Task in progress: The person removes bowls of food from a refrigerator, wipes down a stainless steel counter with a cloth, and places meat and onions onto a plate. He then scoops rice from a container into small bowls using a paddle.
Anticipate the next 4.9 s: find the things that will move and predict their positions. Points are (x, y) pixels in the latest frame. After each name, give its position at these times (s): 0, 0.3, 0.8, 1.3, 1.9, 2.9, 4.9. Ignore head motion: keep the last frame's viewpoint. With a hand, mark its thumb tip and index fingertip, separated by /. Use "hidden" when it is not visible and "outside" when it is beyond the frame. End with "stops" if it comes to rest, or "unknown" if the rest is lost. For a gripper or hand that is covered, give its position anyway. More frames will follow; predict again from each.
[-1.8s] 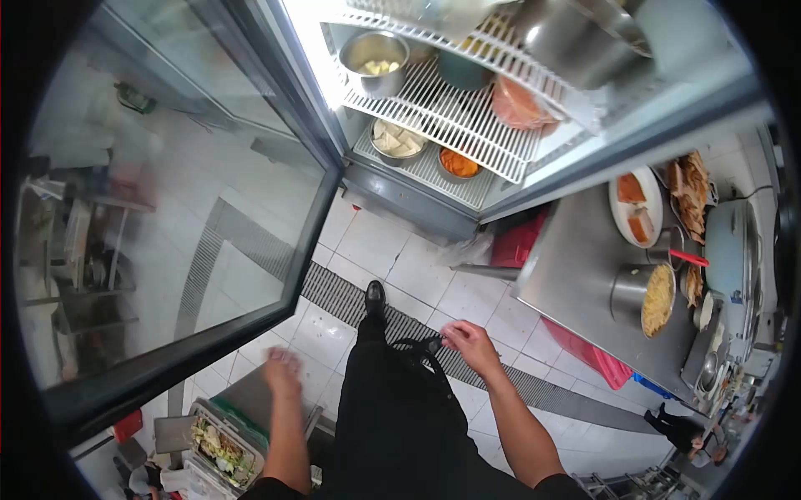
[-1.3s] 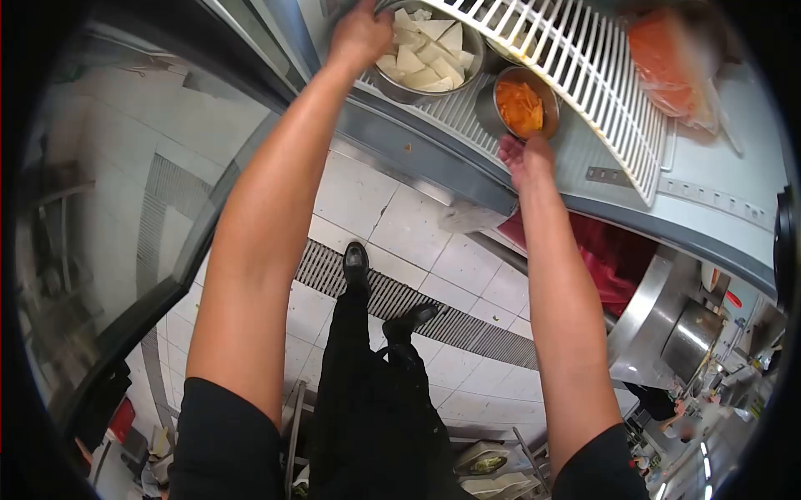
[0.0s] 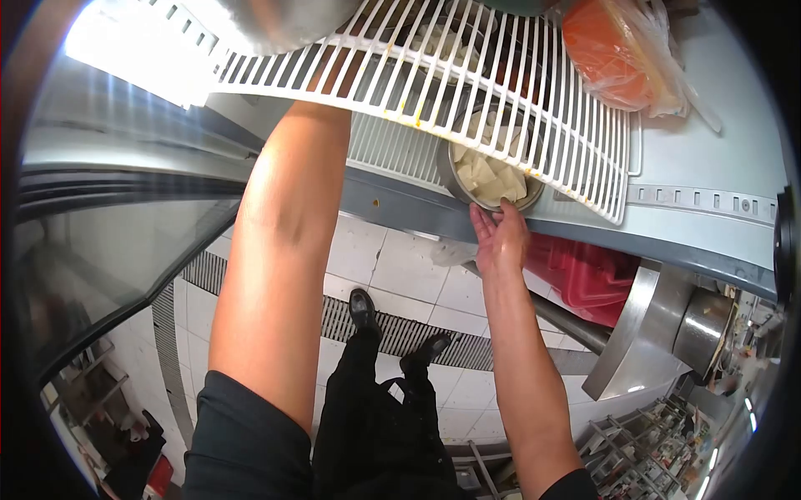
tall steel pot of yellow strips: (706, 330) (706, 330) (706, 330) (708, 331) (560, 402) hidden hidden
round steel container of yellow strips: (394, 27) (373, 43) (339, 127) (334, 191) (281, 349) (308, 117) hidden
steel bowl of tofu slices: (492, 162) (491, 162) (494, 159) (494, 159) (494, 159) (494, 159) (452, 156)
steel bowl of tofu cubes: (444, 52) (444, 52) (444, 52) (444, 52) (444, 52) (444, 52) (386, 85)
left hand: (353, 36)/(354, 32) (334, 43)/(339, 37) (320, 154)/(320, 153) (315, 224)/(320, 218) (268, 387)/(273, 381) (263, 157)/(268, 164) (352, 77)/(348, 69)
right hand: (505, 194)/(500, 202) (504, 194)/(499, 205) (475, 244)/(457, 240) (704, 369)/(691, 359) (606, 430)/(605, 438) (371, 155)/(358, 154) (444, 209)/(456, 204)

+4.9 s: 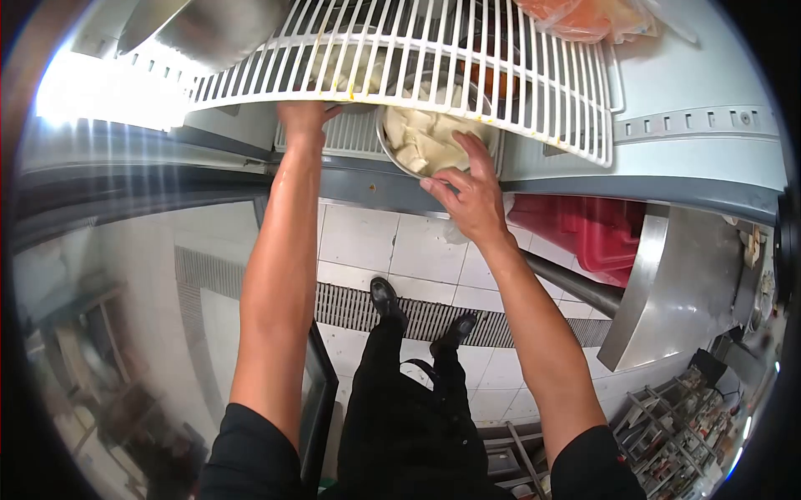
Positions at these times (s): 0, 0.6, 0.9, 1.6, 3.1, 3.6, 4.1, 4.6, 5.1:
steel bowl of tofu slices: (433, 127) (405, 89) (406, 92) (402, 121) (407, 52) (411, 49) (314, 76) (314, 68) (329, 60)
steel bowl of tofu cubes: (350, 71) (292, 75) (292, 77) (282, 106) (326, 107) (424, 118) (409, 99) (406, 95) (410, 75)
small steel bowl of carrot slices: (496, 77) (475, 65) (461, 57) (434, 43) (491, 67) (489, 62) (489, 62) (492, 85) (475, 141)
left hand: (318, 71)/(316, 65) (389, 138)/(371, 108) (380, 141)/(361, 111) (374, 172)/(353, 144) (402, 114)/(384, 85) (376, 54)/(364, 38) (339, 102)/(298, 88) (387, 128)/(366, 98) (398, 112)/(374, 73)
right hand: (428, 181)/(441, 174) (478, 68)/(478, 50) (495, 59)/(500, 47) (458, 36)/(464, 35) (480, 75)/(477, 74) (472, 124)/(466, 123) (445, 113)/(446, 108) (474, 109)/(488, 101) (462, 175)/(479, 171)

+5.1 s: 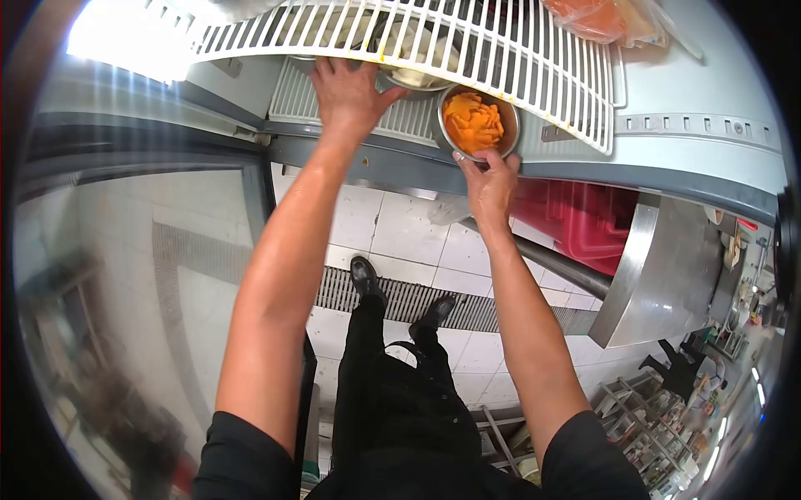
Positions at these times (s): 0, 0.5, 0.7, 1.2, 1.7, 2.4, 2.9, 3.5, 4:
glass refrigerator door: (140, 319) (140, 319) (140, 319) hidden (399, 170) hidden hidden hidden hidden
small steel bowl of carrot slices: (476, 122) (493, 97) (493, 97) (493, 97) (493, 97) hidden hidden hidden hidden
left hand: (402, 87)/(383, 46) (380, 255)/(354, 238) (356, 401)/(337, 392) (419, 480)/(394, 475) (493, 359)/(494, 332) (568, 401)/(563, 386) (555, 445)/(553, 435) (507, 499)/(504, 495) outside
right hand: (461, 154)/(477, 152) (485, 269)/(485, 264) (501, 350)/(501, 346) (576, 356)/(574, 354) (565, 431)/(561, 426) outside outside outside outside

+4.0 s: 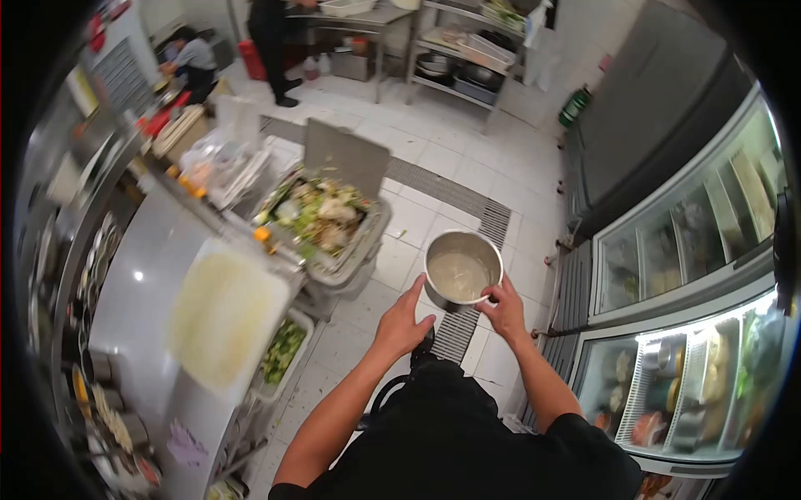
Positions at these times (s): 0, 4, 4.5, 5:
purple cloth: (186, 442) (188, 446) (182, 477) (162, 479)
left hand: (432, 317)/(419, 276) outside outside outside
right hand: (477, 303)/(486, 293) (192, 472)/(175, 463) outside/(162, 496) outside/(149, 494)

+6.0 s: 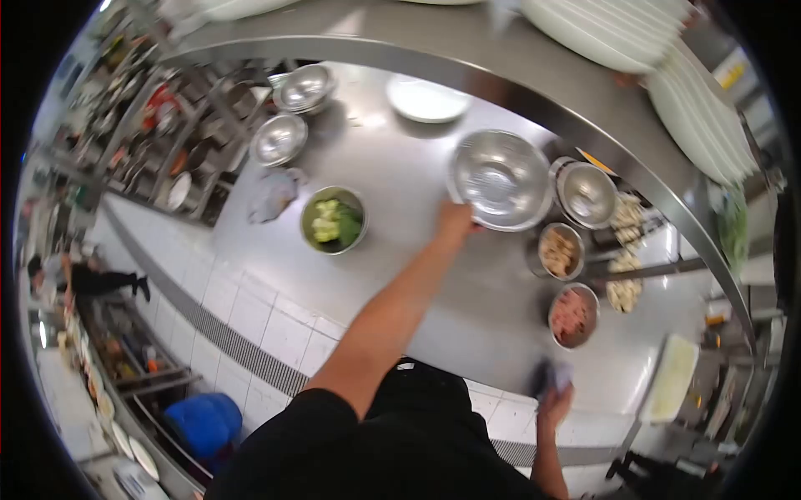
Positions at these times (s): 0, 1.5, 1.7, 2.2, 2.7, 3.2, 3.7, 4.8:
purple cloth: (554, 379) (272, 185) (263, 229) (321, 279) (646, 310) (660, 356) hidden (254, 222)
gray-blue cloth: (274, 194) (213, 272) (241, 415) (254, 260) (472, 346) (564, 374) hidden hidden
left hand: (472, 193)/(471, 188) (215, 275)/(216, 277) (243, 397)/(240, 403) (247, 272)/(250, 251) (472, 373)/(485, 355) (555, 392)/(574, 380) unknown
right hand: (551, 384)/(563, 372) (279, 199)/(285, 188) (274, 243)/(273, 233) (317, 300)/(322, 283) (632, 298)/(642, 294) (647, 352)/(659, 345) unknown

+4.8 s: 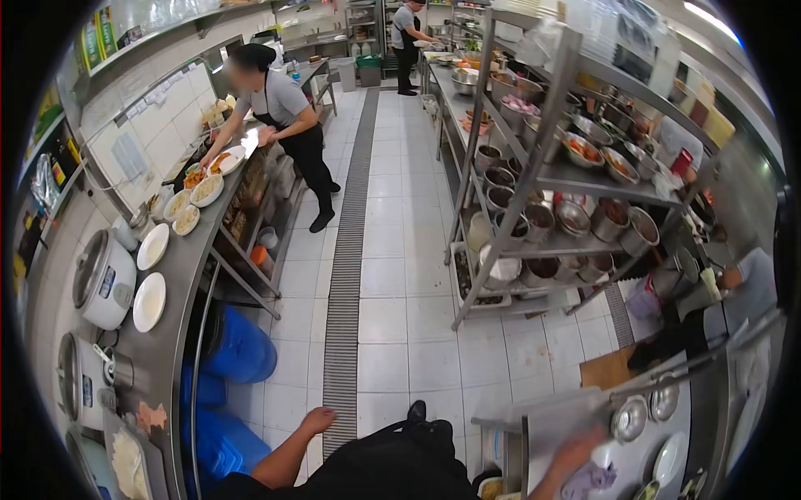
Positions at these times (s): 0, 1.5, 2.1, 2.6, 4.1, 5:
small steel bowl of pork belly: hidden (487, 141) (543, 127) stops
small empty steel bowl: hidden (503, 81) (503, 81) (503, 81) (459, 73) (497, 86)
small empty steel bowl: hidden (515, 90) (515, 90) (515, 90) (465, 77) (489, 78)
orange cloth: (476, 122) (476, 122) (476, 122) (476, 122) (476, 122) (500, 83)
left hand: (336, 412)/(334, 413) (338, 182)/(336, 187) (376, 124)/(375, 127) (436, 78)/(437, 84) (458, 74)/(461, 78) (489, 83)/(500, 82)
right hand: (576, 425)/(591, 421) (496, 125)/(495, 127) (501, 117)/(508, 120) (504, 133)/(507, 142) (466, 89)/(466, 94) (497, 81)/(502, 82)

